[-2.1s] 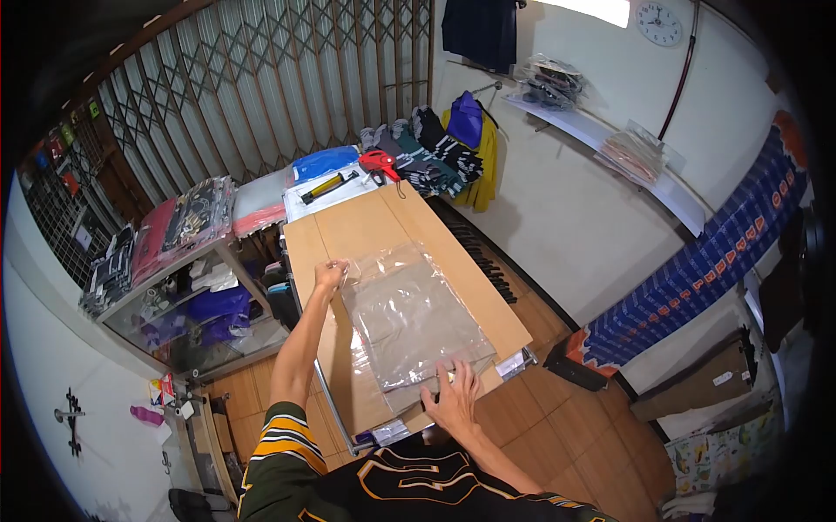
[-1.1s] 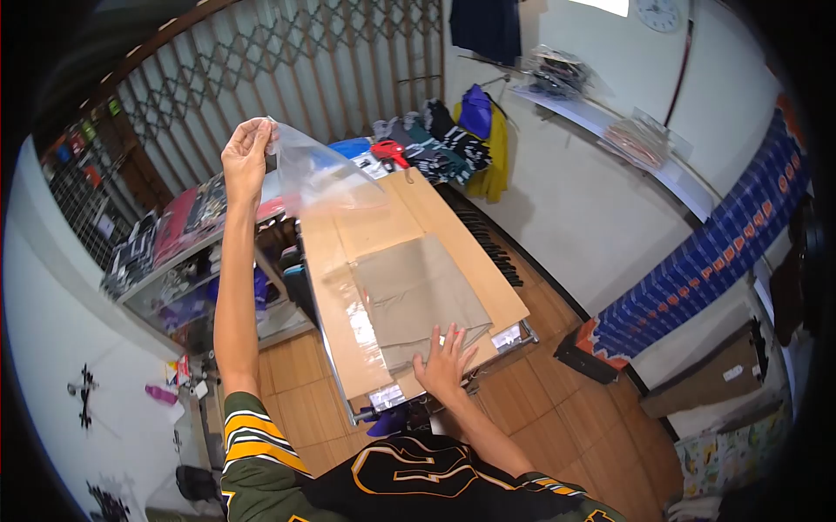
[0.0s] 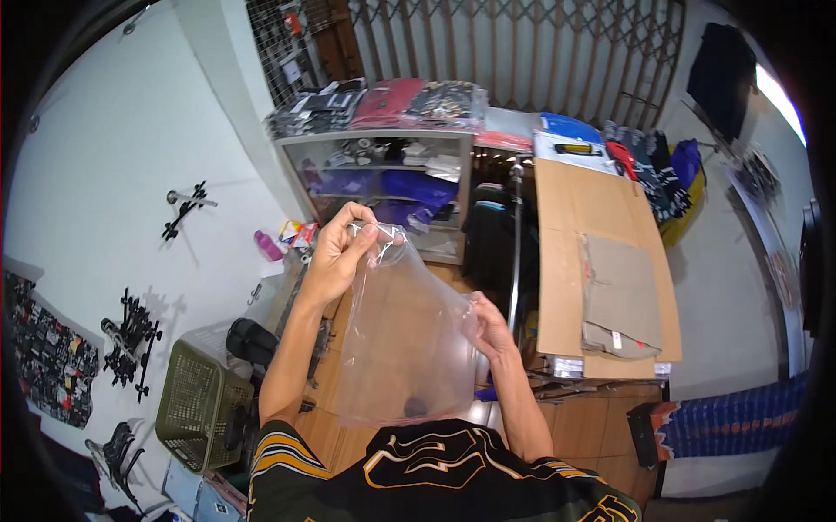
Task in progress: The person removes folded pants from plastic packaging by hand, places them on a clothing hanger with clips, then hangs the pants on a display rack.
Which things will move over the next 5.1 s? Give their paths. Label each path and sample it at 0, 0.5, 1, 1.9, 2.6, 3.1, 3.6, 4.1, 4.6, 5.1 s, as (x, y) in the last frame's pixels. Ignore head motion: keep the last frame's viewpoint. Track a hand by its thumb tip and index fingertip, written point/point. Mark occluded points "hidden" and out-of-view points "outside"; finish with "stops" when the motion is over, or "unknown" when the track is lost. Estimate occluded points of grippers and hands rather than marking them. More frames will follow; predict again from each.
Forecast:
clear plastic bag: (402, 333) (411, 298) (452, 223) (503, 130) (520, 109) (507, 115) (507, 120) (505, 115) (504, 121) (507, 126)
left hand: (374, 223)/(372, 223) (353, 247)/(351, 238) (400, 175)/(406, 176) (474, 95)/(476, 99) (501, 72)/(502, 76) (493, 84)/(493, 85) (496, 100)/(494, 98) (492, 139)/(485, 138) (493, 146)/(494, 145) (494, 128)/(507, 128)
right hand: (476, 304)/(473, 300) (481, 264)/(479, 265) (512, 193)/(509, 197) (539, 113)/(540, 114) (556, 85)/(557, 89) (519, 104)/(527, 100) (497, 124)/(501, 121) (512, 128)/(518, 126) (510, 143)/(525, 141) (494, 171)/(500, 173)

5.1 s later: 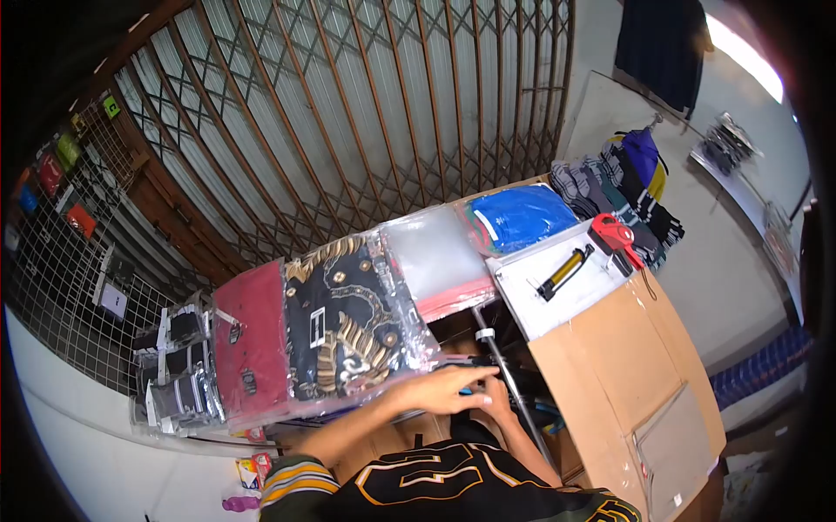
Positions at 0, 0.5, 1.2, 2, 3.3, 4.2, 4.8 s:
khaki pants with red tags: (675, 450) (675, 450) (675, 450) (675, 450) (666, 455) (654, 431) (655, 427)
left hand: (485, 401)/(494, 366) (449, 499)/(452, 482) outside outside/(660, 512) (701, 486)/(682, 485) (664, 440)/(652, 436) (656, 445)/(650, 436)
right hand: (473, 385)/(479, 377) (484, 479)/(492, 470) outside outside (686, 435)/(685, 423) (686, 459)/(693, 435) (686, 459)/(694, 436)

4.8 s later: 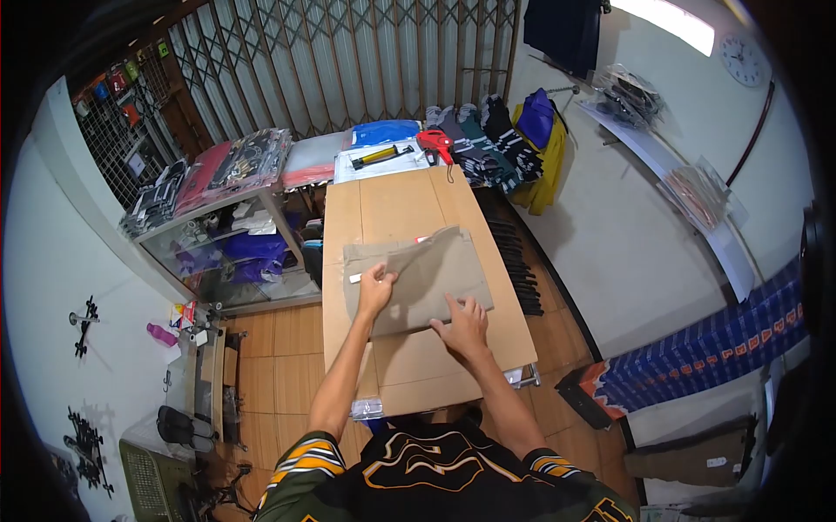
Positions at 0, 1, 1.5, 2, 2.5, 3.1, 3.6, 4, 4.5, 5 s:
khaki pants with red tags: (418, 279) (421, 321) stops
black clip hanger: hidden hidden hidden (101, 464) (101, 464) (101, 464) (101, 464) (101, 464) (103, 467) (122, 464)
left hand: (391, 274)/(386, 262) (428, 401)/(418, 379) (435, 414)/(421, 379) (378, 483)/(374, 472) outside outside (151, 510)/(150, 507) (118, 501)/(119, 502) (108, 489)/(108, 499) (116, 487)/(115, 488)
right hand: (438, 320)/(451, 295) (470, 377)/(487, 356) (451, 384)/(462, 361) (377, 445)/(372, 432) (264, 501)/(258, 494) (210, 495)/(207, 491) (139, 470)/(139, 466) (100, 436)/(101, 428) (96, 429)/(98, 424) (131, 430)/(132, 427)

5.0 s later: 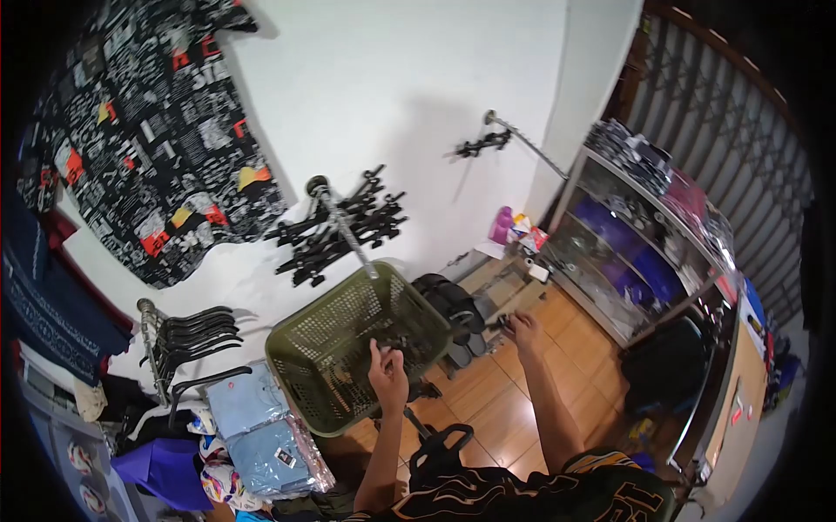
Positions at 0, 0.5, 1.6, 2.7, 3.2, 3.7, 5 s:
black clip hanger: (451, 334) (614, 471) (702, 504) (752, 404) (750, 396) stops
left hand: (397, 350)/(372, 338) (588, 442)/(587, 436) (713, 469)/(714, 462) (743, 397)/(742, 384) (740, 388)/(738, 373) (739, 387)/(737, 373) (741, 380)/(738, 377)
right hand: (513, 317)/(512, 312) (633, 492)/(636, 491) outside (756, 422)/(755, 423) (756, 415)/(755, 416) (763, 396)/(762, 395) (748, 369)/(745, 371)

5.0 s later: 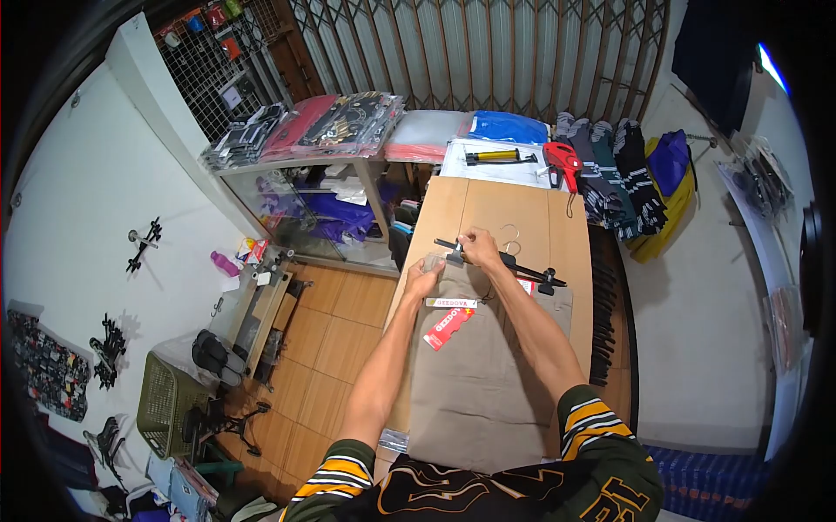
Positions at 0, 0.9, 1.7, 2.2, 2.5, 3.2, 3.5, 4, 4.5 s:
khaki pants with red tags: (486, 365) (488, 367) (494, 367) (495, 363) (495, 364) (496, 368) (489, 371) (483, 393) (475, 475)
black clip hanger: (504, 262) (499, 267) (505, 266) (507, 258) (508, 264) (509, 269) (503, 268) (512, 300) (517, 467)
left hand: (444, 263)/(441, 260) (444, 273)/(426, 258) (568, 248)/(546, 264) (568, 229)/(546, 248) (569, 238)/(547, 254) (519, 273)/(508, 253) (446, 276)/(423, 260) (448, 298)/(446, 290) (435, 440)/(442, 430)
right hand: (459, 237)/(462, 240) (555, 295)/(578, 286) (555, 296)/(563, 294) (554, 294)/(564, 309) (551, 296)/(559, 301) (554, 295)/(564, 291) (555, 299)/(564, 288) (565, 345)/(572, 334) (548, 515)/(561, 507)

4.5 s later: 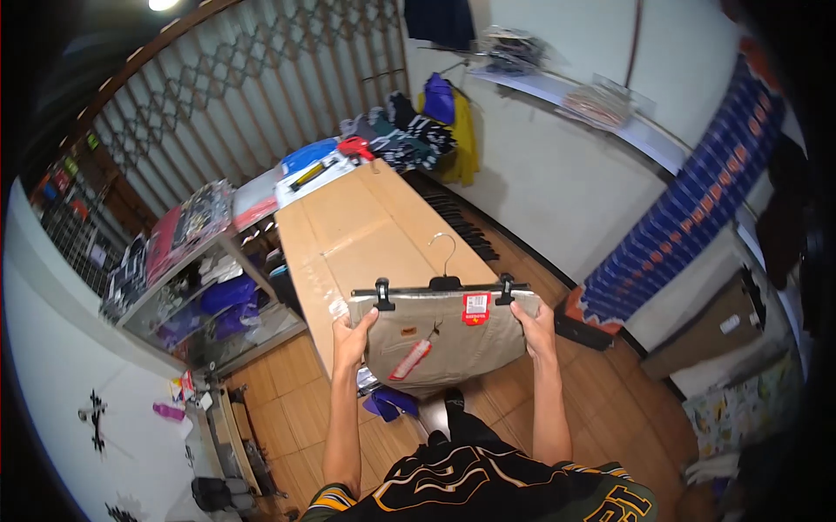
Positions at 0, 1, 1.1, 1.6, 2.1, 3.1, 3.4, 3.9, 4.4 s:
khaki pants with red tags: (441, 339) (648, 484) (657, 489) (688, 494) (728, 461) (761, 394) (757, 393) (755, 385) (749, 366)
black clip hanger: (444, 286) (674, 468) (679, 476) (711, 482) (741, 451) (771, 373) (770, 365) (767, 359) (761, 349)
left hand: (376, 311)/(376, 306) (676, 446)/(675, 445) (686, 451)/(685, 450) (724, 449)/(723, 448) (752, 422)/(750, 421) (781, 366)/(778, 365) (778, 358)/(775, 358) (776, 353)/(774, 354) (720, 376)/(716, 377)
right hand: (513, 305)/(516, 295) (682, 510)/(685, 509) (684, 520)/(687, 519) (711, 519)/(712, 520) unknown

